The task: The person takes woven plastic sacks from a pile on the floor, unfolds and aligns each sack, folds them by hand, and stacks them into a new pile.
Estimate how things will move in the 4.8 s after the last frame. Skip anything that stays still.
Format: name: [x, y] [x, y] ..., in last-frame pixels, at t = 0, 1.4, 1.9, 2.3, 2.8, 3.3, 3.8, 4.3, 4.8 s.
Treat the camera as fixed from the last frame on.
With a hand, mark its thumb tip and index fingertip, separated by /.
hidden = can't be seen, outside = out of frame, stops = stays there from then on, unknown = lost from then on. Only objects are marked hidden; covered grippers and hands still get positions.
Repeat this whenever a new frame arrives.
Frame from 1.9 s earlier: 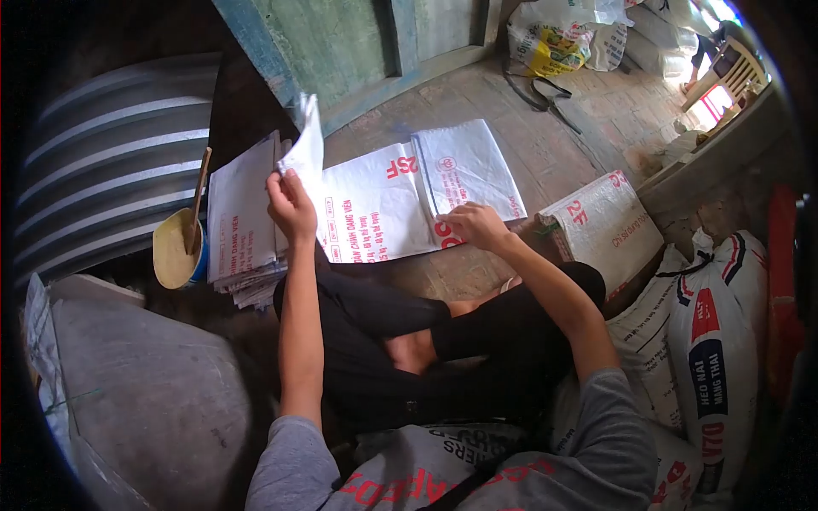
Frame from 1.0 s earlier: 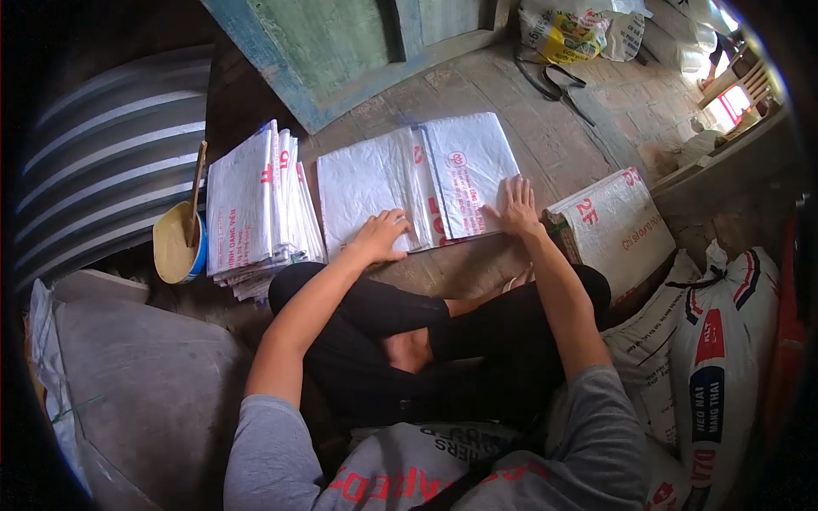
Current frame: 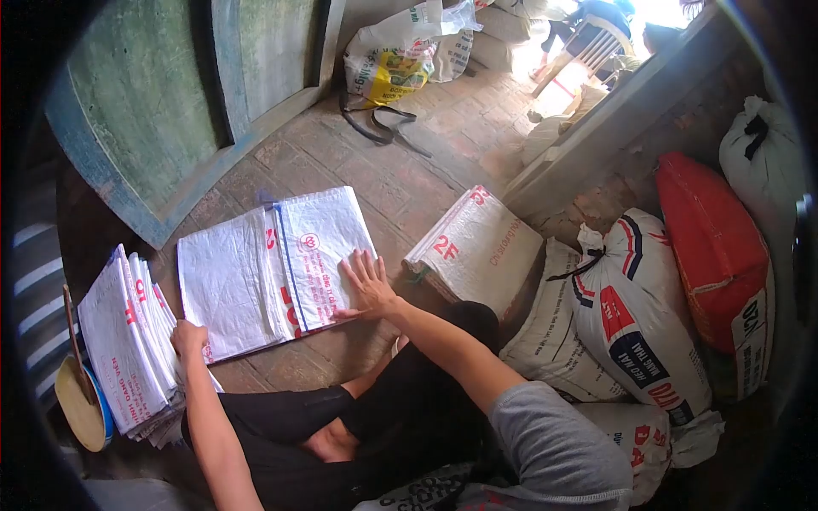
white woven sack with red print: [279, 271] [298, 282] [296, 278] [305, 267] [464, 209] [481, 252] [477, 257] [495, 274] [495, 274]
left hand: [196, 331]/[187, 330] [336, 349]/[338, 334] [256, 320]/[246, 321] [267, 308]/[267, 302] [344, 326]/[347, 298] unknown
right hand: [338, 317]/[346, 260] [344, 272]/[341, 274] [342, 286]/[353, 282] [342, 263]/[342, 275] [508, 236]/[509, 223] [512, 277]/[517, 282] [508, 254]/[538, 250] [371, 242]/[369, 227] [337, 281]/[329, 269]

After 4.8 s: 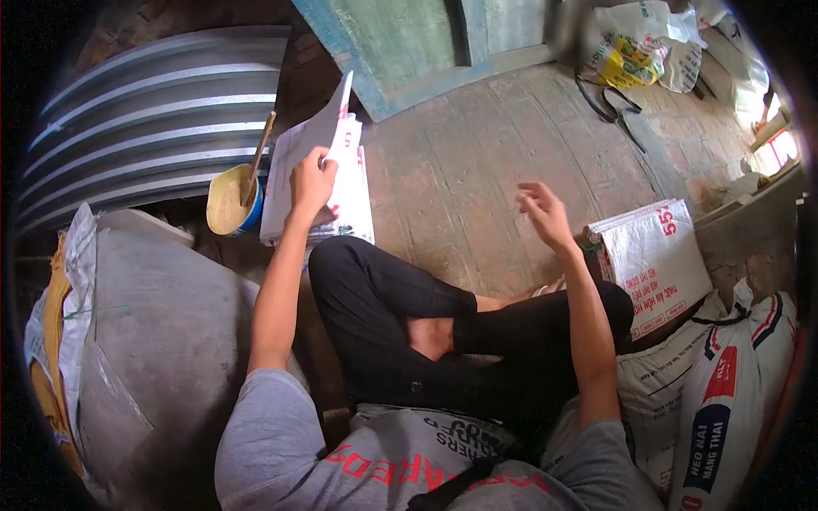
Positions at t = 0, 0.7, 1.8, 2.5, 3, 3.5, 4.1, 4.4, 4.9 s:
white woven sack with red print: [307, 156] [499, 180] [483, 172] [455, 173] [465, 180] [477, 190] [486, 181] [475, 181] [464, 182]
left hand: [329, 161]/[327, 158] [478, 218]/[467, 182] [395, 190]/[355, 179] [340, 134]/[341, 137] [274, 183]/[281, 177] [293, 155]/[299, 154] [291, 148]/[295, 146] [323, 163]/[325, 168] [340, 154]/[344, 163]
right hand: [523, 197]/[521, 187] [530, 192]/[542, 180] [565, 213]/[578, 186] [520, 222]/[526, 212] [685, 215]/[679, 217] [691, 217]/[687, 222] [703, 201]/[702, 192] [657, 198]/[666, 193] [529, 205]/[528, 183]

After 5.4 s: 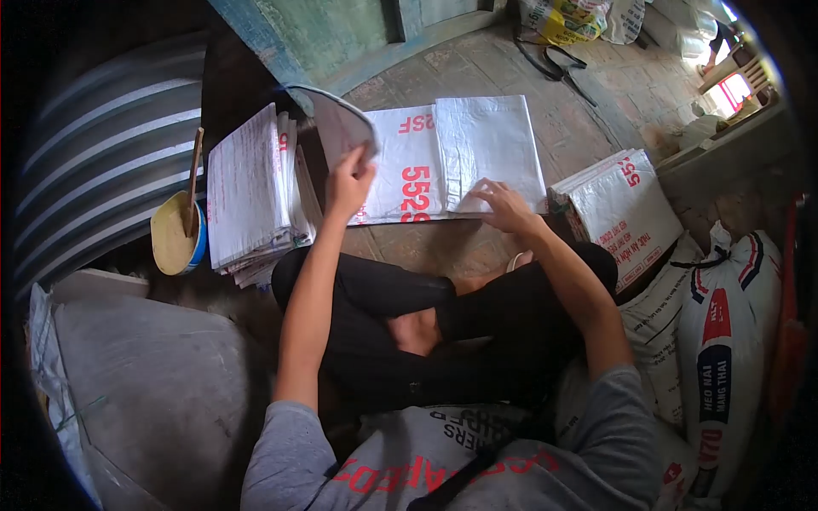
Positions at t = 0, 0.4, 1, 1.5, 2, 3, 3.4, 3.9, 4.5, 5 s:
white woven sack with red print: [428, 162] [444, 156] [442, 159] [404, 155] [457, 158] [462, 162] [594, 168] [623, 208] [642, 223] [642, 223]
white woven sack with red print: [243, 189] [243, 189] [243, 189] [243, 189] [243, 189] [243, 189] [243, 189] [243, 189] [233, 191] [348, 144]
left hand: [372, 163]/[364, 146] [409, 209]/[405, 190] [352, 220]/[340, 220] [308, 163]/[310, 163] [442, 178]/[431, 142] [421, 187]/[420, 184] [460, 187]/[463, 173] [452, 187]/[451, 178] [280, 212]/[260, 204] [309, 119]/[312, 113]
right hand: [485, 217]/[473, 194] [490, 212]/[489, 200] [505, 213]/[519, 172] [477, 230]/[473, 187] [492, 178]/[503, 164] [494, 172]/[498, 180] [631, 181]/[629, 173] [639, 253]/[641, 260] [573, 129]/[569, 112] [459, 180]/[442, 201]

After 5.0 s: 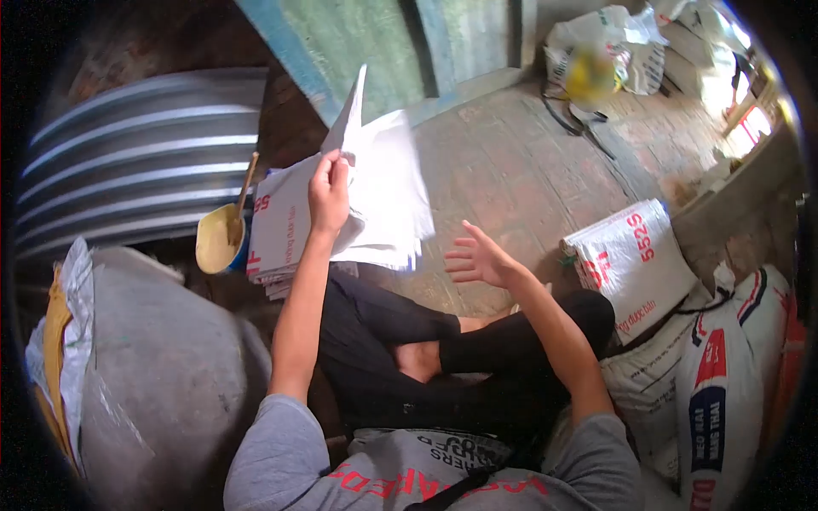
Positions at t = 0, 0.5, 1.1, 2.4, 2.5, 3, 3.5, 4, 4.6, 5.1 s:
white woven sack with red print: [371, 185] [468, 143] [490, 208] [430, 197] [427, 205] [439, 206] [478, 210] [487, 210] [494, 201] [467, 199]
left hand: [343, 161]/[346, 157] [338, 180]/[336, 168] [436, 244]/[422, 247] [291, 202]/[295, 202] [273, 196]/[276, 197] [270, 180]/[273, 182] [427, 229]/[429, 223] [391, 201]/[372, 183] [402, 198]/[379, 183] [408, 186]/[393, 166]
right hand: [466, 224]/[455, 244] [563, 196]/[565, 188] [514, 219]/[518, 222] [555, 196]/[556, 207] [580, 178]/[574, 182] [642, 188]/[654, 197] [608, 177]/[608, 172] [603, 171]/[603, 170] [605, 169]/[607, 170] [529, 190]/[518, 171]

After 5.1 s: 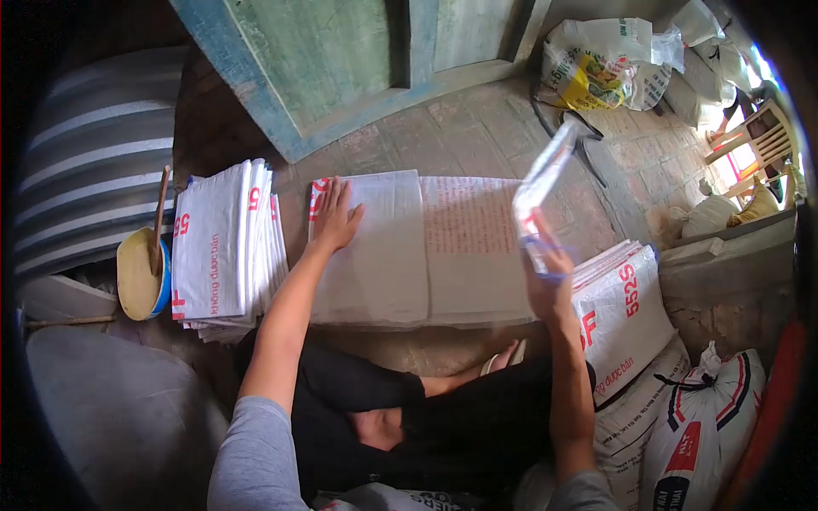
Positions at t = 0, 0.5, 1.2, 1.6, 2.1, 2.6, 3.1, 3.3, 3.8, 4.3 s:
white woven sack with red print: [441, 247] [420, 255] [406, 243] [407, 246] [438, 275] [470, 267] [457, 263] [456, 262] stops
left hand: [361, 208]/[342, 180] [311, 274]/[299, 257] [305, 236]/[304, 233] [288, 235]/[291, 225] [369, 214]/[365, 190] [503, 339]/[504, 300] [412, 323]/[439, 299] [413, 327]/[435, 307] [431, 300]/[425, 264] [394, 292]/[383, 285]
right hand: [531, 255]/[522, 231] [465, 314]/[443, 290] [442, 319]/[429, 285] [470, 293]/[479, 270] [474, 258]/[461, 259] [501, 259]/[491, 258] [494, 273]/[489, 266] [492, 282]/[499, 271] [479, 278]/[500, 252] [497, 282]/[509, 277]

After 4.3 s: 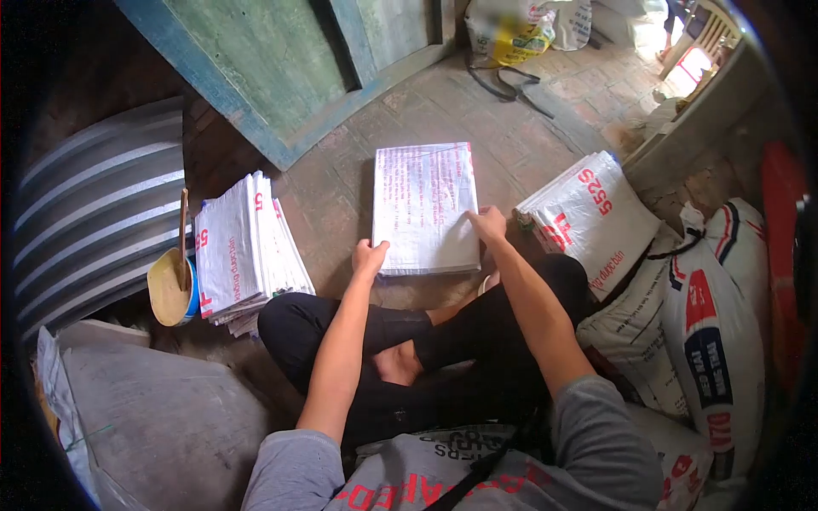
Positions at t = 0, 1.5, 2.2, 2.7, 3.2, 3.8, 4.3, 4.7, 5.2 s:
white woven sack with red print: [426, 208] [598, 219] stops
white woven sack with red print: [229, 249] [229, 249] [228, 248] [433, 99] [409, 184] [408, 210] [398, 213] [391, 197] [391, 205]
left hand: [385, 243]/[376, 243] [311, 226]/[298, 214] [250, 235]/[245, 225] [361, 163]/[337, 143] [383, 234]/[378, 219] [378, 201]/[371, 192] [365, 195]/[367, 188] [218, 185]/[232, 187] [222, 190]/[230, 192]
right hand: [469, 213]/[481, 210] [573, 210]/[613, 195] [412, 233]/[400, 225] [492, 168]/[504, 150] [433, 205]/[453, 183] [419, 227]/[441, 191] [380, 212]/[382, 206] [584, 117]/[582, 113] [588, 134]/[589, 132]

